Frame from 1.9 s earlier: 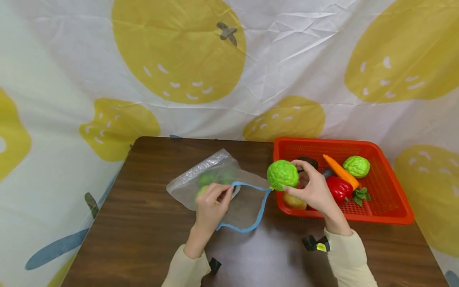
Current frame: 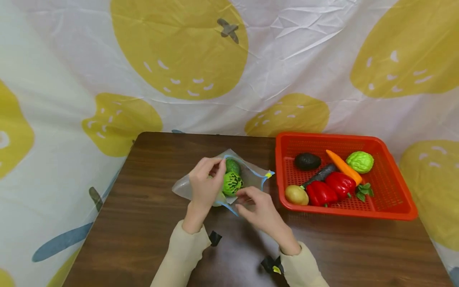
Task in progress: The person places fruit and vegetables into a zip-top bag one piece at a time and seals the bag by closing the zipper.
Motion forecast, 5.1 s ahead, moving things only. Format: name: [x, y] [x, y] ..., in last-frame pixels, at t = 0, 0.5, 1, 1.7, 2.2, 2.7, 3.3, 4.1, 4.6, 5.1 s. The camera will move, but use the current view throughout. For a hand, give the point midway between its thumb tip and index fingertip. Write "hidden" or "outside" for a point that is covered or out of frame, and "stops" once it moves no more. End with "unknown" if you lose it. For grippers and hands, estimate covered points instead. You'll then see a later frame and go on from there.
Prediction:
clear zip-top bag with blue zipper: [224, 182] [235, 178] [236, 180] [236, 183] [236, 183] [236, 182] [235, 182] [228, 182] stops
yellow potato: [296, 195] [296, 195] [295, 193] [294, 191] [296, 186] [307, 173] [282, 174] [234, 182] [226, 186] [229, 188]
left hand: [220, 159] [216, 146] [221, 151] stops
right hand: [233, 196] [273, 185] [287, 186] [287, 190] [289, 184] [306, 170] [285, 171] [233, 181] [224, 186] [225, 186]

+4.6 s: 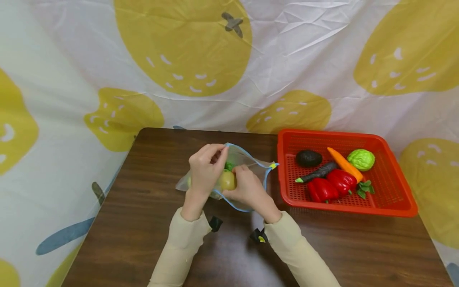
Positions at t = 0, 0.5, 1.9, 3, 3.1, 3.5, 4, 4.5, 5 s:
yellow potato: [228, 181] [231, 183] [234, 188] stops
bumpy green custard apple: [361, 159] [361, 159] [360, 160] [356, 160] [356, 159] [355, 159] [355, 160] [355, 149] [318, 150]
right hand: [225, 182] [227, 181] [348, 155] [347, 157] [346, 157] [345, 158] [345, 160] [344, 150] [312, 151]

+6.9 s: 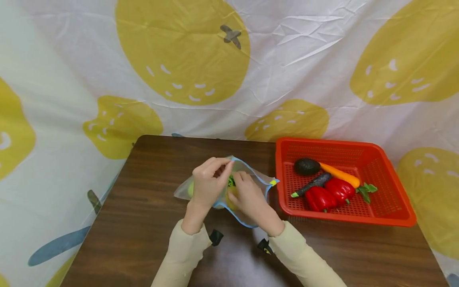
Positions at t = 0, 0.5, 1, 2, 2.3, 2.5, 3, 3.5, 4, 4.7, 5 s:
dark avocado: [306, 167] [306, 167] [306, 167] [303, 165] [302, 165] [301, 165] [305, 154] [282, 172] [237, 187] [236, 178] [240, 180]
right hand: [228, 181] [263, 182] [295, 154] [297, 164] [297, 163] [296, 164] [298, 154] [276, 171] [238, 183] [235, 175] [232, 182]

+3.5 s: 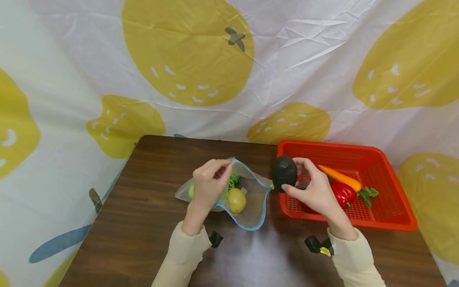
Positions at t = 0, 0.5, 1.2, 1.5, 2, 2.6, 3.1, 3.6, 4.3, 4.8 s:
dark avocado: [285, 173] [240, 187] [239, 179] [244, 181] stops
red bell pepper: [342, 193] [342, 193] [342, 193] [342, 193] [342, 193] [342, 193] [341, 197] [339, 195] [334, 182] [312, 178]
right hand: [278, 172] [239, 184] [236, 176] [234, 183] [294, 171] [326, 176] [327, 188] [326, 191] [325, 181] [303, 176]

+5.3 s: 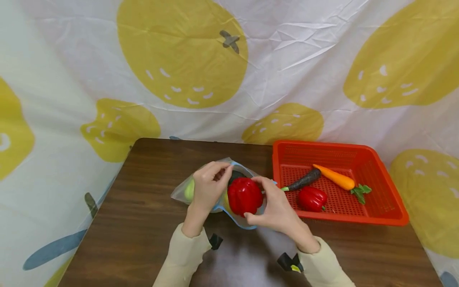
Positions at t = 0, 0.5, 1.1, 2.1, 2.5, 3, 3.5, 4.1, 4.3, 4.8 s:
red bell pepper: [245, 196] [234, 187] [230, 187] [233, 181] stops
dark eggplant with green stem: [304, 180] [304, 180] [304, 180] [304, 180] [304, 180] [303, 182] [301, 180] [300, 182] [301, 181] [307, 157]
right hand: [243, 193] [229, 182] [222, 180] [264, 190] [295, 167] [302, 168] [302, 172] [301, 172] [302, 173] [304, 165]

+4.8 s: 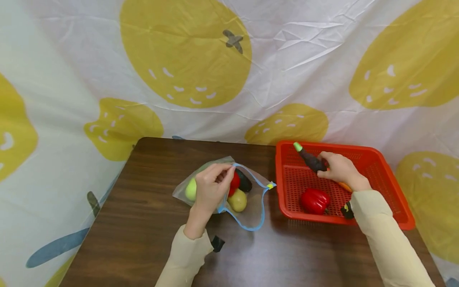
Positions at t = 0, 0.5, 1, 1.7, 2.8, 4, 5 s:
dark eggplant with green stem: [311, 159] [287, 179] [242, 191] [242, 187] stops
red bell pepper: [315, 201] [315, 201] [315, 201] [315, 201] [315, 201] [316, 201] [274, 194]
right hand: [307, 166] [271, 185] [243, 191] [246, 189] [292, 178] [304, 198] [266, 189]

